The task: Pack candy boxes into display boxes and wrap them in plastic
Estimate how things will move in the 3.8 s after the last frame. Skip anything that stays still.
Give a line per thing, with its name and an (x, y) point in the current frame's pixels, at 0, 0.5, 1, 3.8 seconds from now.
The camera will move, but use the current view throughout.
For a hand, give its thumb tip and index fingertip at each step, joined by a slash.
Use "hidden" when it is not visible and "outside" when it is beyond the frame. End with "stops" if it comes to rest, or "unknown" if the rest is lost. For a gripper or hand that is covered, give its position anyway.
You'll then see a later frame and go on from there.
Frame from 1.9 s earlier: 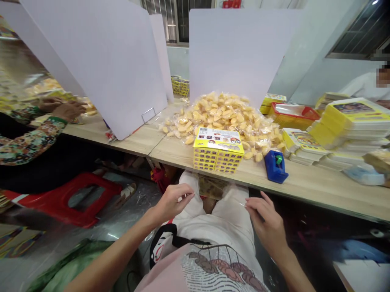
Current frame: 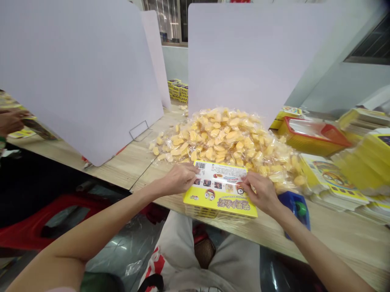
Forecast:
yellow display box in clear plastic: (221, 191) (220, 192) (220, 200) (220, 200)
right hand: (243, 183)/(245, 189) (244, 183)/(243, 187) (262, 185)/(259, 177) unknown

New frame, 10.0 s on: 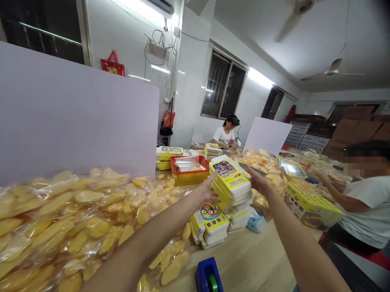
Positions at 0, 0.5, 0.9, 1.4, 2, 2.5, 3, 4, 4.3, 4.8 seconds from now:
stack of flat yellow candy boxes: (230, 179) (217, 181) (164, 238) hidden hidden hidden hidden hidden hidden hidden
left hand: (219, 171)/(224, 182) (210, 174)/(218, 175) (152, 222)/(158, 221) unknown
right hand: (246, 167)/(242, 173) (222, 192)/(228, 174) (188, 277)/(195, 266) unknown

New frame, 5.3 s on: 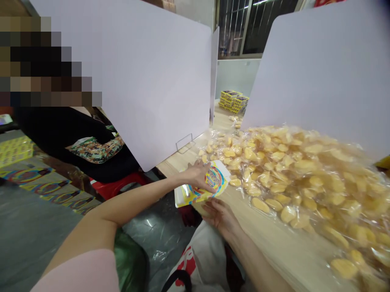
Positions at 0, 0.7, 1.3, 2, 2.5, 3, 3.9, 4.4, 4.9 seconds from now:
stack of flat yellow candy boxes: (203, 184) (240, 192) stops
yellow cartoon candy box: hidden (206, 174) (252, 250) outside outside outside outside outside outside
left hand: (210, 186)/(212, 166) (212, 193)/(213, 159) (258, 273)/(284, 247) (296, 285)/(276, 248) unknown
right hand: (211, 200)/(211, 199) (244, 226)/(241, 225) (283, 268)/(283, 269) outside/(304, 281) unknown

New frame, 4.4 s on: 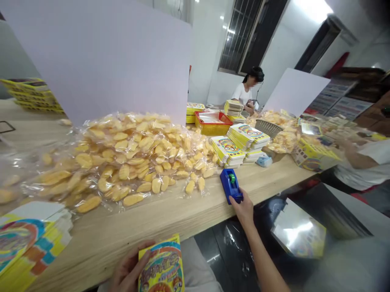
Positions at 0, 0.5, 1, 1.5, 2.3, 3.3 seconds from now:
yellow cartoon candy box: (161, 268) (162, 275) (160, 280) (147, 273) outside (145, 250)
blue tape dispenser: (231, 185) (217, 175) stops
left hand: (152, 254)/(153, 243) (154, 255)/(156, 242) (148, 257)/(149, 244) (146, 234)/(147, 228) (158, 253)/(161, 246) (135, 271)/(135, 241)
right hand: (230, 195)/(238, 187) (218, 181)/(221, 178) (219, 176)/(219, 180) unknown

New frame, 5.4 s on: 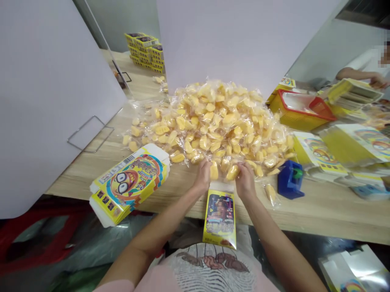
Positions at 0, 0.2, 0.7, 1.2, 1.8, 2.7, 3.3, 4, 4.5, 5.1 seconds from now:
yellow cartoon candy box: (220, 216) (220, 216) (220, 216) (220, 216) (220, 216) (220, 216) (220, 216) (222, 213) (223, 222) (226, 225)
wrapped yellow candy: (214, 170) (218, 170) (216, 184) hidden hidden hidden hidden hidden hidden hidden
wrapped yellow candy: (232, 172) (235, 175) (230, 186) hidden hidden hidden hidden hidden hidden hidden
wrapped yellow candy: hidden hidden hidden (227, 164) (228, 162) (219, 162) (221, 183) hidden hidden hidden
wrapped yellow candy: hidden hidden hidden (237, 164) (236, 162) (240, 167) (230, 184) hidden hidden hidden
left hand: (213, 162)/(211, 167) (216, 165)/(213, 168) (213, 181)/(216, 181) (227, 174)/(221, 172) (229, 170)/(229, 162) (222, 162)/(220, 161) (216, 182)/(220, 180) (220, 201)/(217, 188) (225, 211)/(222, 199) (225, 208)/(228, 207)
right hand: (237, 163)/(238, 166) (243, 169)/(244, 172) (233, 180)/(235, 180) (235, 171)/(237, 170) (232, 165)/(236, 162) (244, 163)/(245, 165) (233, 181)/(232, 183) (233, 201)/(235, 186) (238, 215)/(241, 197) (244, 211)/(235, 208)

